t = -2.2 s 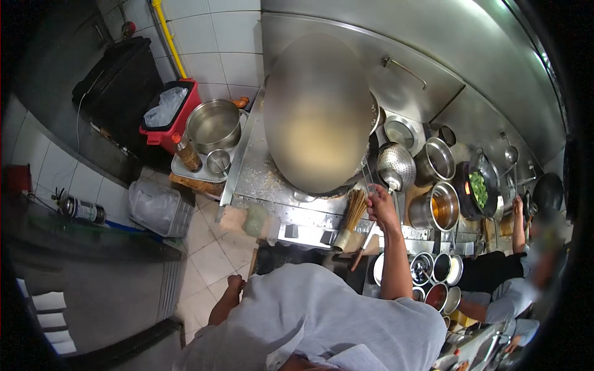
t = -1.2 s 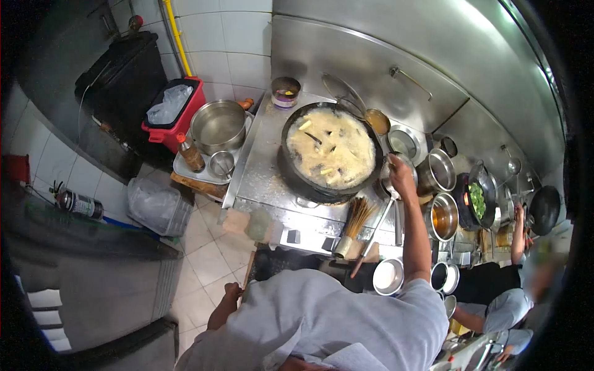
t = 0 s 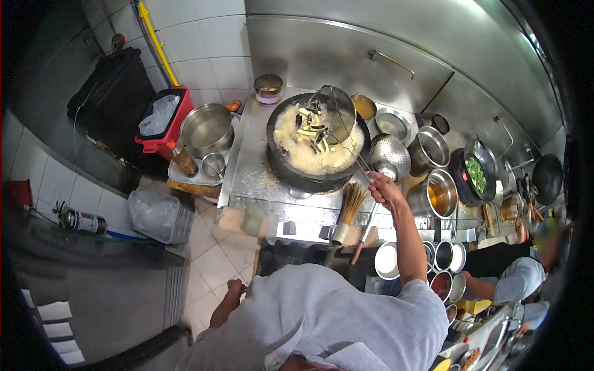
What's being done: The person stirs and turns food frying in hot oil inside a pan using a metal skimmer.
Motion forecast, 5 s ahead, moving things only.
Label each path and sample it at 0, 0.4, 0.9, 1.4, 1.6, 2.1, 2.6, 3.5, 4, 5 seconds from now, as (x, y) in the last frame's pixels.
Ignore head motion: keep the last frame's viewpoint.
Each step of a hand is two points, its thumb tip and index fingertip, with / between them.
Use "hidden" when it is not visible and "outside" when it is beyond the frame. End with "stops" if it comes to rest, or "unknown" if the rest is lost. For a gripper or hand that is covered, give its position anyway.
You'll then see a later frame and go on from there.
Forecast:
wire mesh skimmer: (340, 128) (342, 129) (366, 133) (347, 143) (339, 144) (328, 148) (341, 143) (348, 136) (348, 133) (273, 87)
left hand: (243, 283)/(241, 283) (244, 275)/(243, 275) (242, 276)/(240, 275) (243, 278)/(241, 278) (243, 280)/(241, 280) (243, 279)/(242, 280) (242, 280)/(242, 281) (243, 273)/(244, 275) (243, 271)/(244, 272) (240, 274)/(243, 276)
right hand: (371, 180)/(367, 175) (376, 191)/(371, 183) (387, 189)/(386, 181) (371, 192)/(367, 186) (364, 194)/(361, 185) (357, 196)/(353, 190) (364, 199)/(361, 191) (364, 204)/(362, 193) (367, 198)/(365, 188) (303, 111)/(302, 107)

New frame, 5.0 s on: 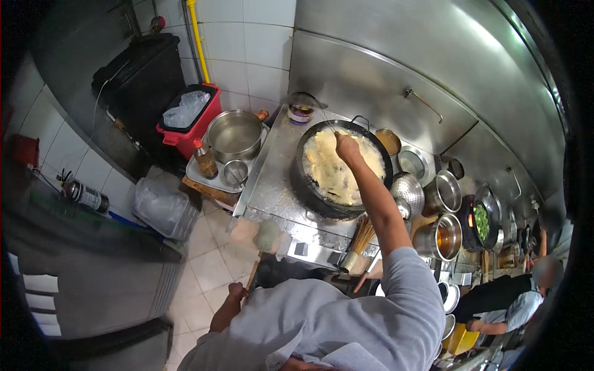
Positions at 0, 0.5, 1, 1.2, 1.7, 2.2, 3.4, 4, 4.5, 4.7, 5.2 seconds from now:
wire mesh skimmer: (314, 109) (329, 145) (343, 155) (356, 149) (376, 157) (348, 182) (382, 169) (390, 162) (364, 164) (364, 166) (373, 173)
left hand: (241, 284)/(243, 287) (238, 291)/(241, 294) (244, 273)/(245, 275) (245, 277)/(246, 278) (245, 279)/(246, 282) (245, 282)/(245, 285) (246, 281)/(246, 284) (245, 290)/(243, 291) stops
right hand: (339, 140)/(338, 135) (367, 218)/(366, 206) (363, 217)/(364, 204) (371, 213)/(373, 200) (388, 223)/(390, 212) (380, 260)/(380, 246) (388, 239)/(391, 228) (404, 210)/(401, 204) (385, 214)/(381, 206) (383, 218)/(379, 210) (390, 231)/(388, 224)

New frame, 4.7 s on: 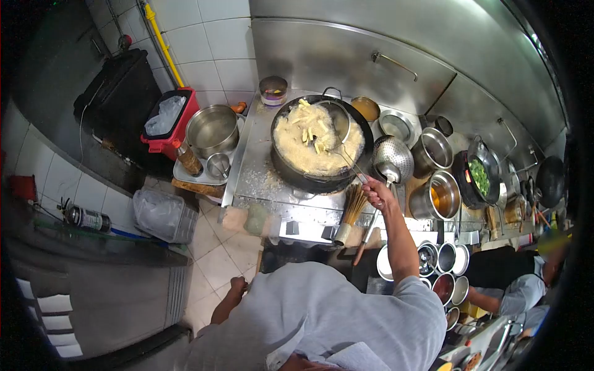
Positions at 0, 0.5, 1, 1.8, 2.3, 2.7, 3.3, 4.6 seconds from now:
wire mesh skimmer: (336, 134) (345, 139) (351, 139) (356, 131) (294, 83) (291, 86) (318, 148) (367, 138)
left hand: (244, 283)/(243, 285) (245, 280)/(243, 282) (248, 275)/(246, 278) (247, 275)/(245, 275) (245, 274)/(246, 276) (247, 275)/(248, 277) (245, 263)/(247, 266) (248, 269)/(249, 271)
right hand: (366, 183)/(361, 175) (374, 195)/(371, 188) (375, 205)/(372, 194) (373, 199)/(372, 189) (320, 121)/(316, 111) (329, 143)/(328, 131) (361, 223)/(361, 209) (373, 205)/(376, 192)

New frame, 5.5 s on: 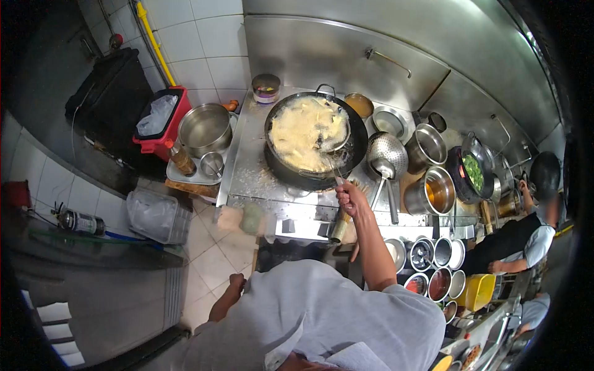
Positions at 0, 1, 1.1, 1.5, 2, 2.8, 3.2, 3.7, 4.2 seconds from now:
wire mesh skimmer: (330, 141) (333, 137) (334, 135) (338, 136) (342, 129) (285, 81) (306, 123) (331, 137) (355, 132)
left hand: (242, 278)/(242, 280) (243, 277)/(241, 279) (243, 277)/(242, 279) (243, 277)/(242, 279) (244, 276)/(242, 278) (244, 288)/(242, 288) (243, 279)/(242, 279) (244, 266)/(245, 268) (245, 270)/(244, 273)
right hand: (341, 186)/(339, 180) (354, 201)/(352, 190) (357, 202)/(354, 189) (362, 199)/(359, 189) (362, 193)/(359, 181) (310, 113)/(307, 107) (346, 180)/(344, 169) (365, 216)/(365, 201) (372, 211)/(374, 197)

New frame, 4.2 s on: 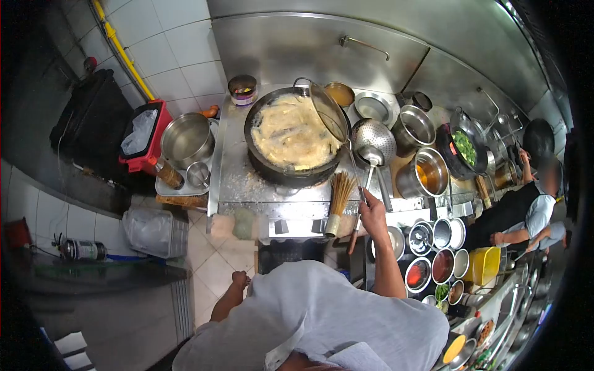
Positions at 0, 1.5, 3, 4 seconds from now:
wire mesh skimmer: (335, 124) (295, 115) (338, 114) (313, 129)
left hand: (246, 275)/(245, 278) (249, 283)/(245, 282) (242, 225)/(231, 218) (243, 223)/(232, 218)
right hand: (361, 204)/(363, 189) (332, 177)/(330, 163) (365, 169)/(363, 159) (347, 181)/(342, 172)

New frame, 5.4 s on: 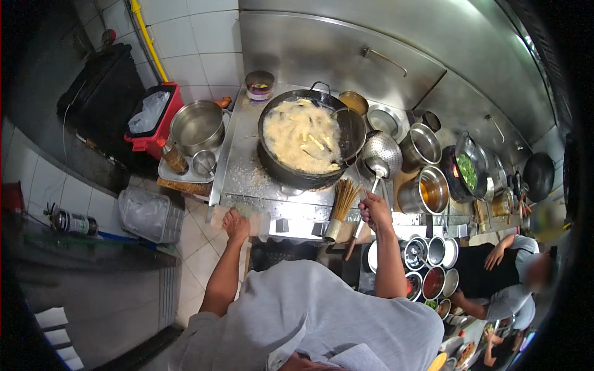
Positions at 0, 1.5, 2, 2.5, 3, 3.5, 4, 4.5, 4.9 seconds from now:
wire mesh skimmer: (351, 144) (332, 139) (339, 140) (347, 132) (325, 118) (268, 76) (317, 88) (324, 123) (297, 122)
right hand: (364, 200)/(362, 191) (350, 195)/(347, 185) (356, 202)/(353, 189) (363, 203)/(360, 190) (352, 179)/(348, 168) (296, 106)/(293, 100) (355, 156)/(353, 142) (364, 198)/(365, 182) (328, 184)/(326, 170)

